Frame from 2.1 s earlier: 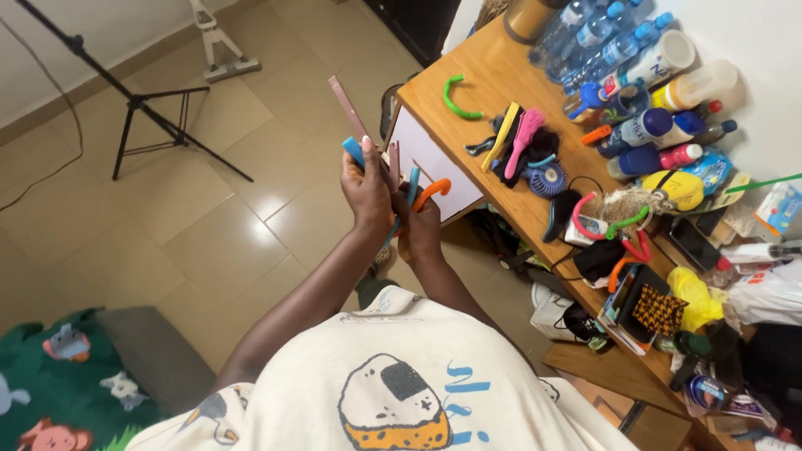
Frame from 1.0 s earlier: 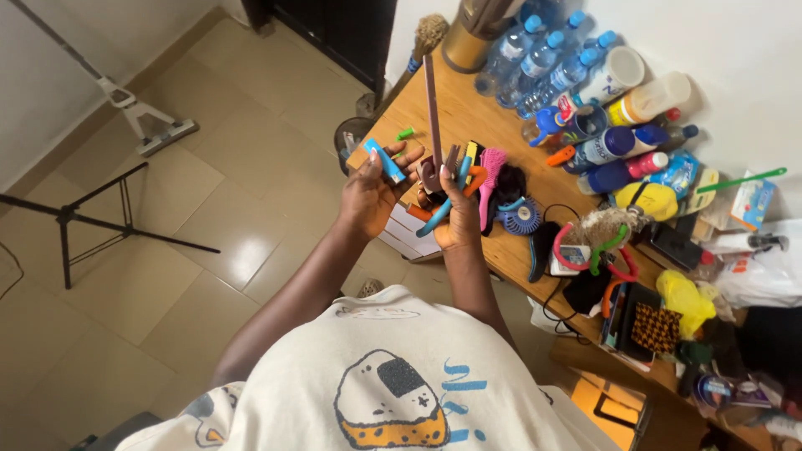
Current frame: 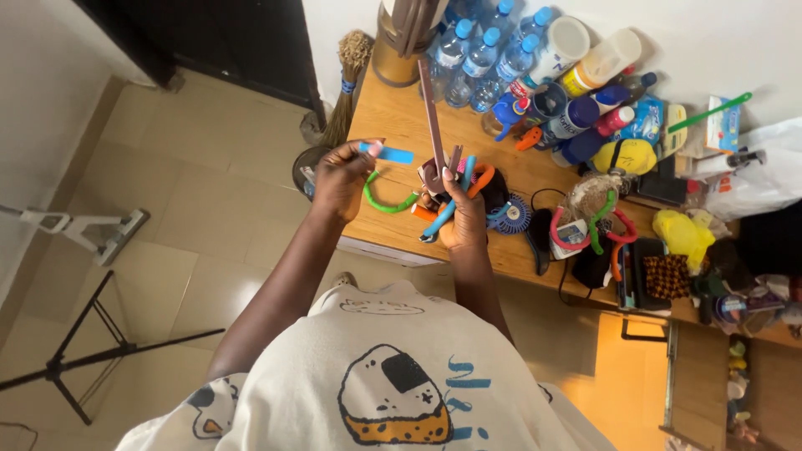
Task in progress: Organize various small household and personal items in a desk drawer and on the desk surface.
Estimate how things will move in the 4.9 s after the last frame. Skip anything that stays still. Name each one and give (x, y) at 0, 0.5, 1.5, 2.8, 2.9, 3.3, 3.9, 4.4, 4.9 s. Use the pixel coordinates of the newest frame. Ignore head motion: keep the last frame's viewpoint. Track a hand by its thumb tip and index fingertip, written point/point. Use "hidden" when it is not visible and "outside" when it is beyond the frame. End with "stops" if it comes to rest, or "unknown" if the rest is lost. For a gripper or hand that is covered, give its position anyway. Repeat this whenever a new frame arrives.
blue lighter: (387, 154) (370, 155) (384, 153) (405, 119) (412, 118) (432, 111) (436, 106) (429, 98) (441, 112)
bunch of blue and orange curlers with brown stick: (460, 185) (465, 190) (479, 163) (421, 174) (424, 173) (425, 171) (413, 177) (458, 172) (458, 172)
left hand: (378, 152)/(378, 143) (355, 126)/(378, 142) (369, 135)/(394, 141) (407, 150)/(387, 80) (416, 151)/(397, 73) (441, 149)/(417, 61) (456, 143)/(424, 65) (394, 105)/(437, 90) (411, 116)/(438, 126)
right hand: (447, 173)/(439, 172) (453, 176)/(449, 174) (462, 153)/(455, 155) (407, 165)/(409, 165) (409, 166)/(409, 164) (412, 168)/(414, 164) (418, 170)/(419, 160) (446, 135)/(469, 93) (438, 134)/(454, 101)

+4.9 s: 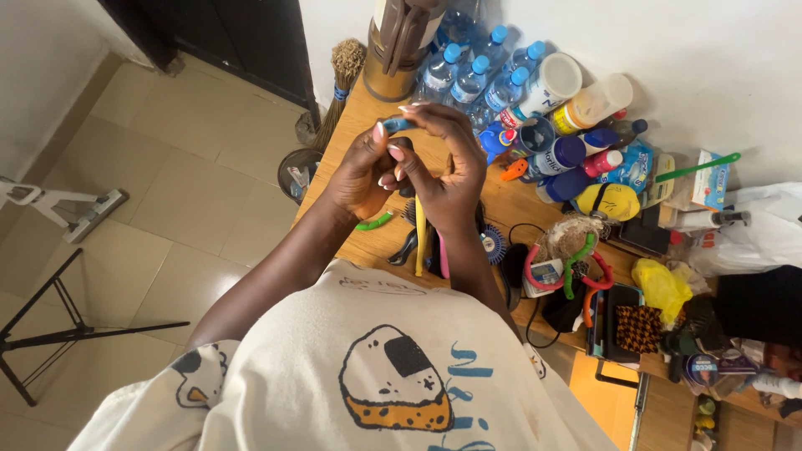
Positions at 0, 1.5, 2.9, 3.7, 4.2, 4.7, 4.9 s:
blue lighter: (397, 124) (447, 140) (363, 186) (373, 156) stops
left hand: (370, 124)/(401, 139) (458, 132)/(448, 112) (363, 196)/(357, 196) (383, 215)/(384, 209) (441, 320)/(444, 314) (505, 429)/(508, 419) outside/(526, 446)
right hand: (391, 147)/(410, 114) (432, 153)/(452, 135) (367, 192)/(371, 188) (384, 220)/(385, 216) (447, 319)/(441, 313) (516, 430)/(507, 415) outside/(528, 446)

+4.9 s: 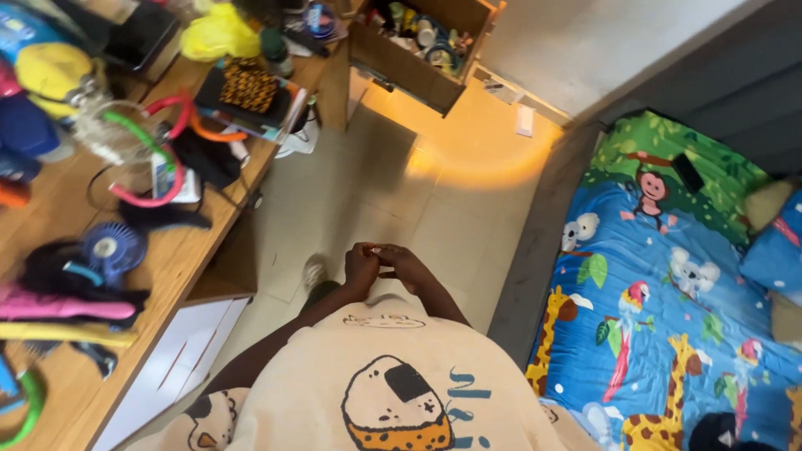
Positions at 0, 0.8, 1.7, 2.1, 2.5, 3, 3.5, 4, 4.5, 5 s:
left hand: (378, 255)/(375, 246) (496, 139)/(491, 143) (629, 62)/(625, 64) (659, 38)/(650, 44) (625, 20)/(615, 29) outside outside outside outside outside
right hand: (377, 249)/(370, 250) (507, 132)/(498, 132) (655, 38)/(638, 47) (676, 17)/(655, 27) outside/(627, 9) outside outside outside outside outside

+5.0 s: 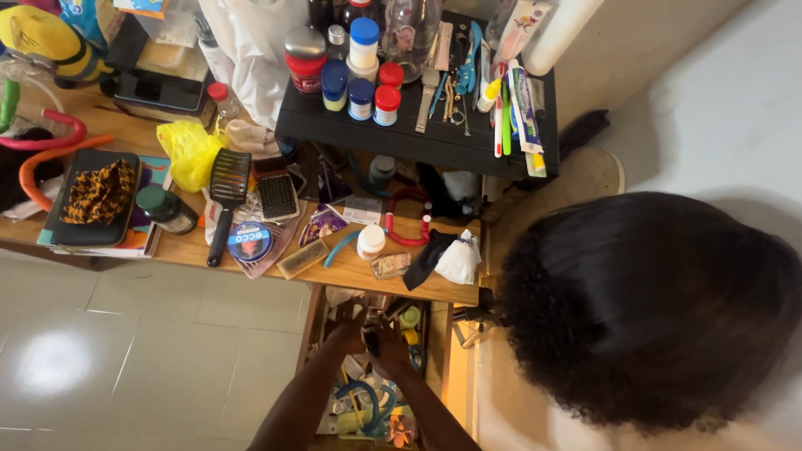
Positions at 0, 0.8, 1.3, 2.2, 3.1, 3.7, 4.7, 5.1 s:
blue flexible curler with small hair accessories: hidden hidden hidden (390, 371) (411, 400) (398, 425) outside outside
left hand: (366, 351)/(366, 307) (351, 346)/(356, 339) (361, 369)/(360, 359) (357, 400)/(340, 398) (411, 418)/(409, 410) outside/(423, 443) outside outside
right hand: (369, 343)/(374, 318) (385, 362)/(389, 337) (390, 369)/(389, 349) (415, 363)/(413, 352) (433, 377)/(418, 390) (406, 414)/(397, 423) outside outside

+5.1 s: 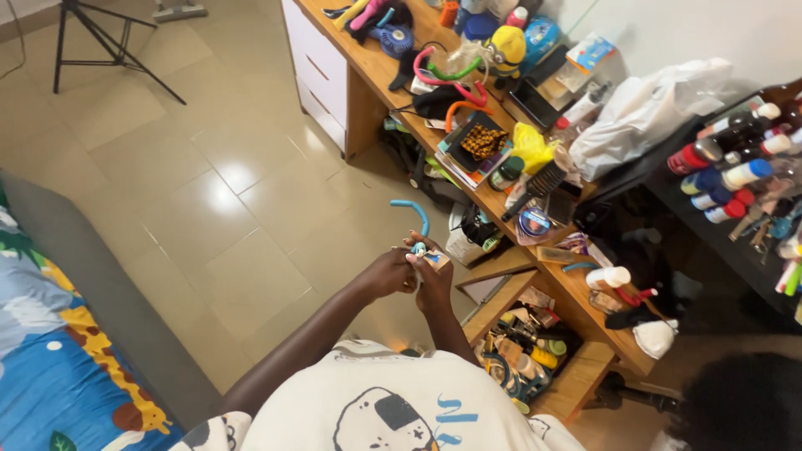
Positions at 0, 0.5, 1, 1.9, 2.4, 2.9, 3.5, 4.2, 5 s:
blue flexible curler with small hair accessories: (422, 238) (384, 190) (372, 90) outside outside outside outside outside outside
white tube with red label: hidden (382, 226) hidden hidden outside outside outside outside outside
left hand: (415, 272)/(419, 275) (369, 216)/(379, 208) (363, 112)/(374, 101) outside outside outside outside outside outside
right hand: (411, 259)/(414, 237) (372, 200)/(370, 183) (362, 85)/(357, 76) outside outside outside outside outside outside

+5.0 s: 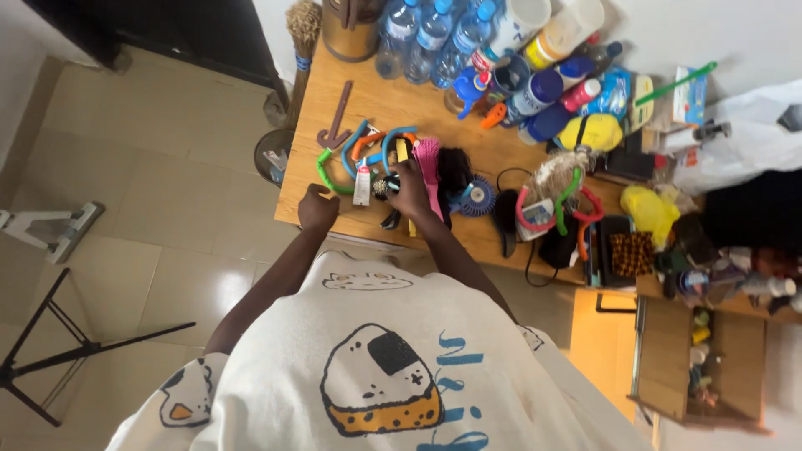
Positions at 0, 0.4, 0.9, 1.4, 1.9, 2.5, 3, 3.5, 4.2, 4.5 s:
blue flexible curler with small hair accessories: (387, 168) (407, 168) (407, 168) (407, 168) (407, 168) hidden hidden hidden hidden hidden
left hand: (337, 199)/(326, 192) (336, 194)/(329, 184) (412, 255)/(414, 247) (442, 338)/(446, 331) outside outside outside outside outside outside
right hand: (391, 189)/(391, 169) (409, 214)/(422, 195) (436, 272)/(455, 266) (456, 323)/(456, 321) (538, 436)/(514, 448) outside outside outside outside outside

